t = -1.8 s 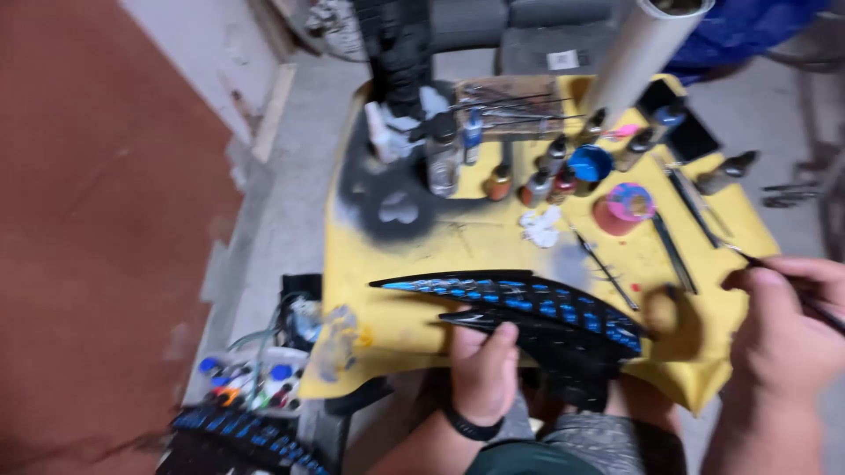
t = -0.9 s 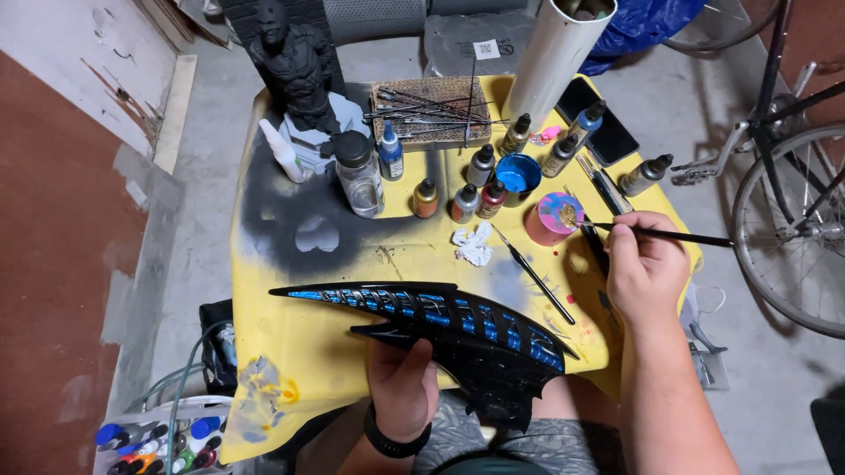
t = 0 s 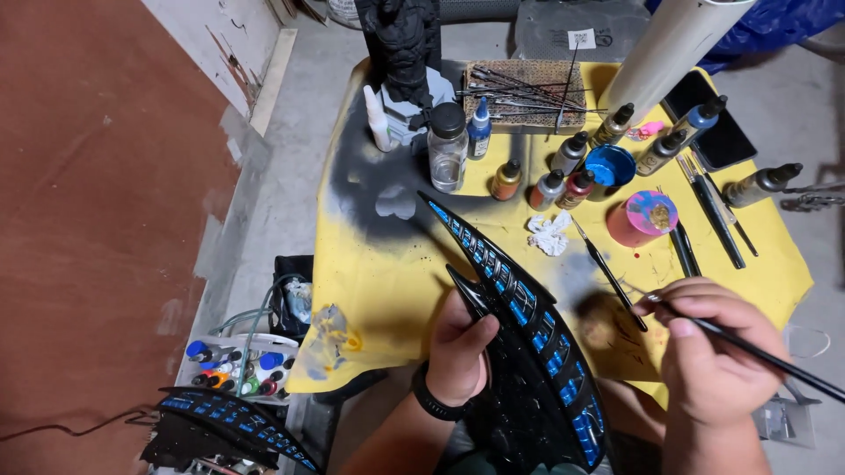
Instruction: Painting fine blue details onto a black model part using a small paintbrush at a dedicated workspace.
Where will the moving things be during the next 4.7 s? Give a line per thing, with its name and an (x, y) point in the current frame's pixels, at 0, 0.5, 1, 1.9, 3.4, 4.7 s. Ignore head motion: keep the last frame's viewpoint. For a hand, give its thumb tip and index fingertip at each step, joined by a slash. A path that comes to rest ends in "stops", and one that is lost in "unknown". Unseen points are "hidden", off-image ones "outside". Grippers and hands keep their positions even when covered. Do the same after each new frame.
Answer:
black wing-shaped model part with blue details: (531, 350) (538, 360) (558, 373) (558, 387) stops
fine black-handled paintbrush: (739, 343) (680, 391) (678, 423) (673, 448) (667, 439) (662, 439)
left hand: (495, 317)/(492, 283) (519, 345)/(521, 315) (537, 367)/(543, 333) (538, 383)/(546, 342) (535, 376)/(542, 339) (534, 375)/(540, 336)
right hand: (675, 318)/(677, 308) (618, 354)/(622, 350) (619, 379)/(626, 375) (604, 393)/(613, 389) (602, 382)/(610, 382) (596, 380)/(606, 379)

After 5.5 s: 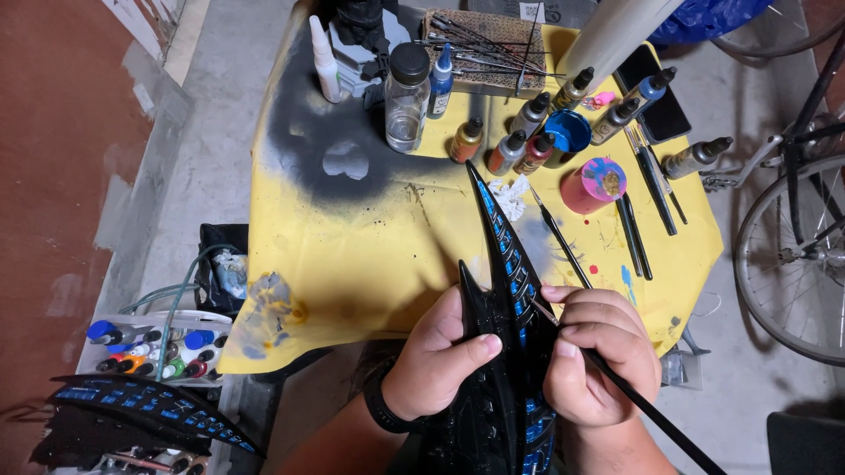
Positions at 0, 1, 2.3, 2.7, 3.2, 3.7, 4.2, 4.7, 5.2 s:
black wing-shaped model part with blue details: (516, 343) (516, 342) (473, 248) (489, 242) (513, 261) (536, 282) (558, 283) (569, 292) (567, 292)
fine black-handled paintbrush: (629, 391) (626, 388) (728, 334) (711, 358) (718, 343) (714, 331) (706, 474) (605, 461) (594, 463)
left hand: (498, 337)/(503, 298) (497, 336)/(502, 298) (425, 248)/(407, 197) (421, 253)/(419, 295) (431, 272)/(462, 288) (463, 305)/(467, 332) (512, 327)/(526, 329) (556, 359)/(561, 349) (567, 358)/(573, 346)
right hand: (565, 335)/(573, 334) (565, 335)/(572, 335) (701, 333)/(709, 324) (666, 349)/(663, 344) (684, 337)/(687, 330) (691, 327)/(695, 323) (622, 443)/(629, 421) (547, 415)/(554, 404) (532, 411)/(541, 400)

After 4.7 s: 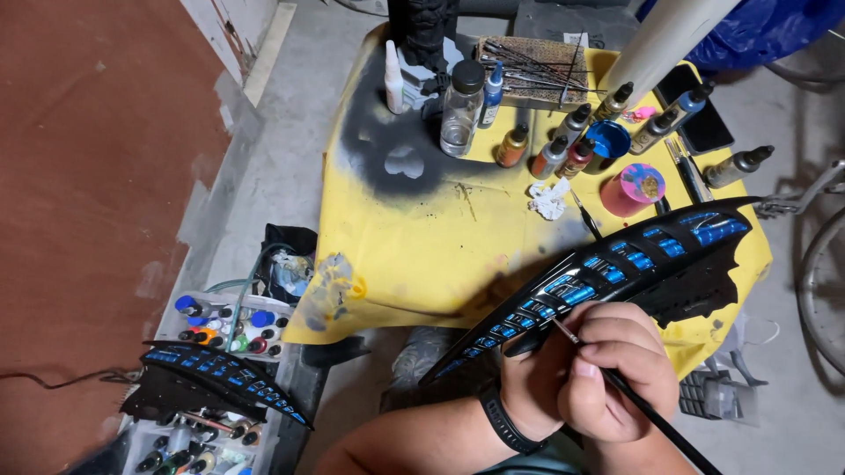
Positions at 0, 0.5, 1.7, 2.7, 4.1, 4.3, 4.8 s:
black wing-shaped model part with blue details: (607, 274) (605, 274) (609, 277) (610, 281) (660, 292) (663, 294) (600, 292)
fine black-handled paintbrush: (636, 400) (626, 398) (630, 399) (634, 400) (692, 386) (693, 386) (795, 423)
left hand: (594, 334)/(598, 327) (604, 333)/(610, 324) (603, 327)/(612, 325) (596, 323)/(608, 325) (568, 319)/(569, 328) (579, 322)/(582, 328) (533, 322)/(540, 323)
right hand: (584, 359)/(590, 354) (571, 353)/(579, 348) (576, 352)/(586, 347) (582, 353)/(589, 349) (616, 340)/(616, 339) (618, 341)/(616, 340) (763, 408)/(755, 387)

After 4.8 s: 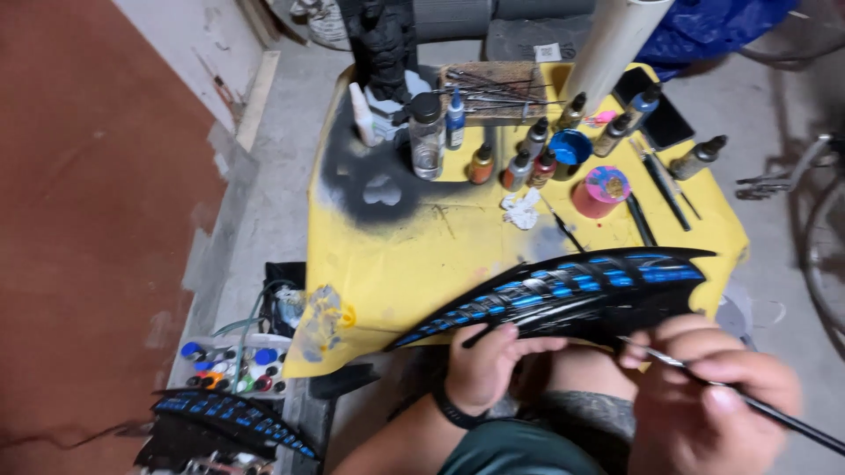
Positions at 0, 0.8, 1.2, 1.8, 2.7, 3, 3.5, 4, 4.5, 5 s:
black wing-shaped model part with blue details: (574, 293) (487, 288) (493, 289) (553, 289) (568, 291) (564, 293) (582, 309) (594, 323) (552, 317) (548, 305)
fine black-handled paintbrush: (739, 398) (702, 185) (713, 189) (676, 370) (655, 368) (649, 362) (647, 388) (654, 420) (667, 368) (635, 425)
left hand: (514, 328)/(522, 329) (446, 320)/(414, 344) (449, 319)/(418, 342) (499, 332)/(515, 300) (518, 339)/(544, 321) (519, 337)/(543, 321) (519, 362)/(565, 322) (524, 388)/(570, 343) (513, 383)/(548, 324) (500, 384)/(536, 338)
right hand: (709, 388)/(703, 368) (661, 188)/(659, 186) (667, 191)/(672, 184) (613, 347)/(620, 335) (594, 342)/(603, 337) (589, 336)/(597, 331) (598, 352)/(609, 352) (609, 384)/(620, 380) (602, 336)/(615, 328) (553, 393)/(557, 383)

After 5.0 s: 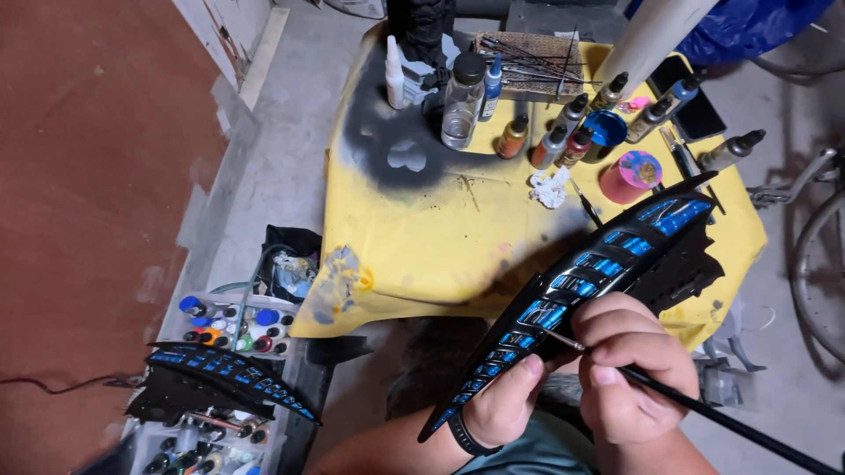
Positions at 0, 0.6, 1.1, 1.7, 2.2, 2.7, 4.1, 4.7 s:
black wing-shaped model part with blue details: (594, 280) (609, 293) stops
left hand: (539, 355)/(577, 312) (542, 369)/(573, 343) (544, 370)/(574, 354) (545, 371)/(574, 362) (549, 370)/(579, 352) (548, 371)/(579, 360) (548, 370)/(575, 364) (549, 372)/(578, 357)

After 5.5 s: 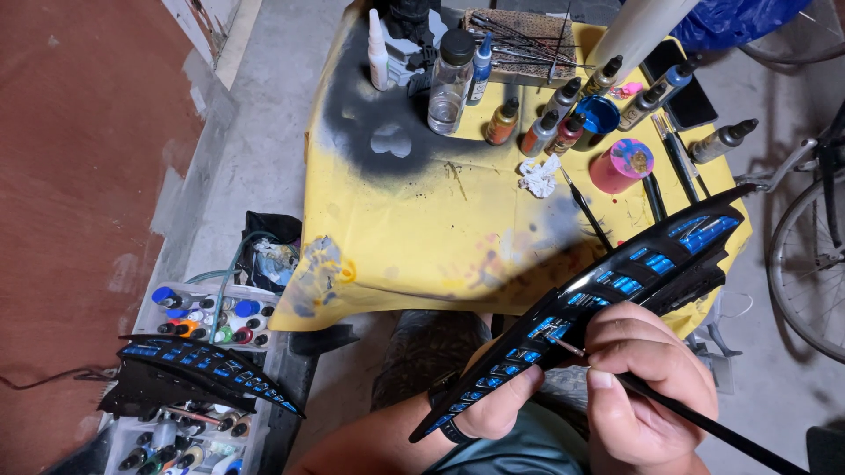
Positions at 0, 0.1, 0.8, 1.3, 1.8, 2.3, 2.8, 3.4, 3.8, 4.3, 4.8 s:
black wing-shaped model part with blue details: (598, 290) (598, 290) (599, 291) (597, 290) (596, 290) (597, 289) (598, 290) (604, 283) (573, 256) (632, 277) (633, 248)
fine black-handled paintbrush: (689, 414) (689, 414) (697, 413) (688, 415) (683, 414) (686, 414) (690, 414) (711, 395) (743, 340) (761, 265) (813, 198)
left hand: (536, 368)/(564, 344) (536, 368)/(567, 340) (538, 366)/(567, 334) (537, 366)/(570, 345) (535, 366)/(561, 357) (537, 364)/(567, 345) (537, 366)/(566, 347) (534, 348)/(573, 323) (501, 333)/(513, 278) (596, 432)/(615, 353) (527, 279)/(622, 268)
right hand: (593, 370)/(598, 362) (594, 370)/(598, 362) (601, 372)/(605, 362) (590, 370)/(593, 366) (586, 370)/(589, 365) (589, 367)/(592, 360) (593, 365)/(597, 361) (635, 366)/(634, 356) (753, 294)/(796, 281) (736, 248)/(775, 238) (758, 175)/(831, 135)

